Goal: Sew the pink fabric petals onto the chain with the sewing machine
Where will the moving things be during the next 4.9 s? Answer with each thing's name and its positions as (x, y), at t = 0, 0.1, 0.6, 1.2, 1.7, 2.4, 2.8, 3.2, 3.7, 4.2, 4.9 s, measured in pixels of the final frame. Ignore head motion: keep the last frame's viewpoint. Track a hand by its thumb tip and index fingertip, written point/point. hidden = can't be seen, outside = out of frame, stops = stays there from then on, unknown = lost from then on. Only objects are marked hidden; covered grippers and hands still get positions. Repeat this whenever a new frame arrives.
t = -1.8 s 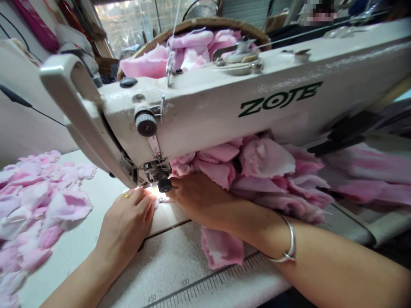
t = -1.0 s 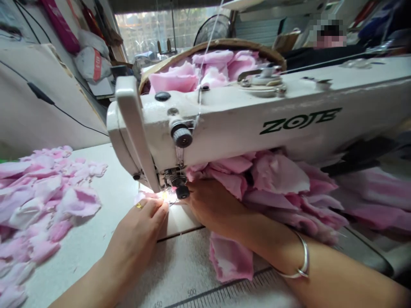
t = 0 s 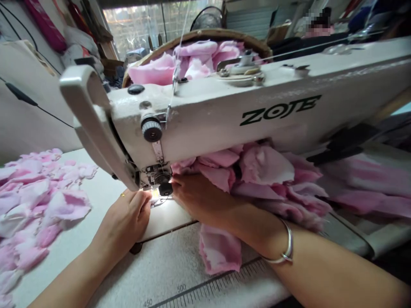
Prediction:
left hand: (147, 201)/(148, 201) (146, 200)/(147, 199) (147, 200)/(149, 200) (150, 202)/(155, 202) (154, 211)/(160, 200) (152, 216)/(160, 200) (153, 214)/(160, 201) (148, 207)/(154, 203) (139, 197)/(143, 196) (137, 203)/(140, 204) (139, 208)/(149, 200)
right hand: (181, 191)/(175, 197) (179, 192)/(175, 198) (175, 196)/(173, 202) (177, 199)/(173, 205) (178, 192)/(173, 196) (179, 193)/(174, 196) (178, 191)/(175, 196) (183, 193)/(174, 195) (185, 196)/(177, 199) (170, 199)/(171, 200) (164, 220)/(158, 219)

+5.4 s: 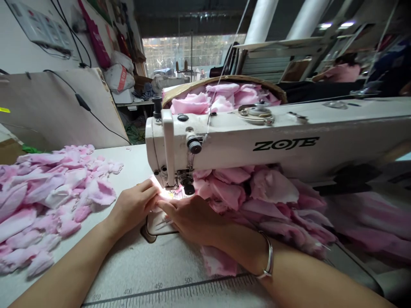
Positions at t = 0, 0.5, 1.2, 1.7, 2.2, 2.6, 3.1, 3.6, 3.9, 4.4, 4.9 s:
metal tweezers: hidden hidden hidden hidden hidden hidden hidden hidden (182, 201) (183, 198) (178, 217)
right hand: (173, 213)/(164, 209) (165, 212)/(166, 206) (169, 210)/(167, 205) (166, 213)/(168, 207) (177, 204)/(171, 203) (174, 215)/(175, 214) (176, 219)/(174, 219) (183, 214)/(181, 214) (191, 201)/(184, 193) (189, 199)/(177, 190) (181, 216)/(164, 207)

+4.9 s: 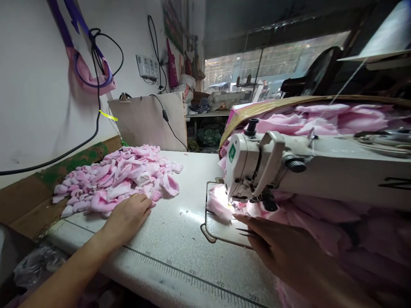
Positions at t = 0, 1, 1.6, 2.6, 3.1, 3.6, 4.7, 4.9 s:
pink fabric petal piece: (220, 204) (220, 204) (220, 204) (220, 204) (220, 204) (220, 204) (227, 206) (227, 207)
small folded pink fabric piece: (150, 204) (244, 231) (234, 235) (225, 214) (226, 221) (226, 218) (237, 221) (240, 220)
metal tweezers: (245, 231) hidden (245, 236) (241, 217) (240, 222) (240, 222) (257, 227) (259, 223)
left hand: (150, 205)/(149, 208) (232, 233)/(245, 234) (238, 229)/(234, 232) (227, 211)/(226, 211) (225, 221)/(225, 216) (227, 219)/(225, 213) (224, 208)/(223, 212) (220, 210)/(223, 211)
right hand: (249, 232)/(230, 216) (245, 233)/(247, 240) (240, 236)/(234, 228) (248, 224)/(234, 213) (245, 226)/(233, 219) (248, 227)/(236, 219) (257, 231)/(255, 237) (258, 230)/(255, 235)

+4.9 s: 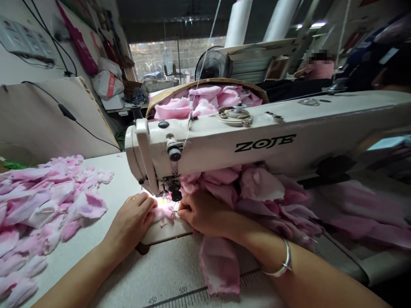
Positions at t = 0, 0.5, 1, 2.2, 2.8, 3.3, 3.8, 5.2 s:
metal tweezers: (182, 208) (170, 209) hidden hidden hidden hidden hidden hidden
left hand: (152, 209)/(154, 210) (154, 212)/(153, 215) (156, 210)/(160, 210) (162, 215)/(166, 209) (161, 213)/(166, 208) (160, 217)/(167, 209) (162, 217)/(168, 208) (160, 210)/(161, 208)
right hand: (182, 216)/(181, 221) (173, 218)/(178, 230) (175, 213)/(178, 220) (176, 207)/(180, 213) (174, 208)/(184, 218) (176, 208)/(182, 216) (179, 206)/(181, 211) (182, 201)/(181, 207)

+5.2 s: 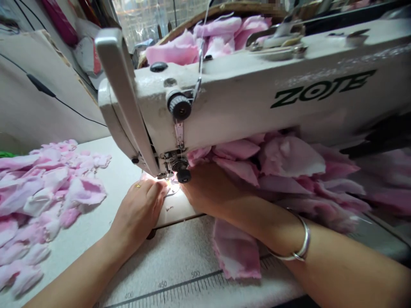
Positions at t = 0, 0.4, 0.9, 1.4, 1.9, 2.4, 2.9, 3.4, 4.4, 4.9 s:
metal tweezers: hidden (182, 178) (181, 187) stops
left hand: (164, 192)/(165, 190) (156, 190)/(157, 191) (159, 191)/(158, 192) (161, 202)/(171, 197) (160, 194)/(163, 192) (159, 194)/(162, 194) (163, 201)/(170, 195) (150, 190)/(157, 185) (154, 197)/(166, 197) (162, 195)/(168, 194)
right hand: (189, 182)/(188, 188) (191, 187)/(185, 189) (187, 191)/(186, 198) (188, 192)/(186, 198) (185, 185)/(184, 191) (186, 195)/(187, 200) (186, 192)/(189, 200) (181, 190)/(183, 192) (180, 197)/(186, 202) (183, 190)/(185, 195)

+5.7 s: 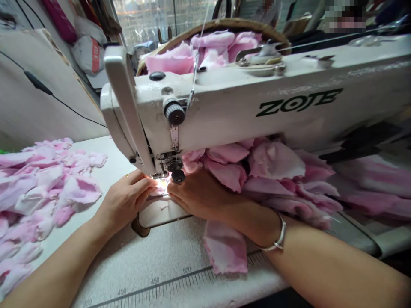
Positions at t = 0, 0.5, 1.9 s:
left hand: (152, 186)/(154, 187) (154, 192)/(153, 195) (161, 193)/(163, 193)
right hand: (171, 192)/(176, 192) (177, 193)/(179, 197) (184, 188)/(182, 194)

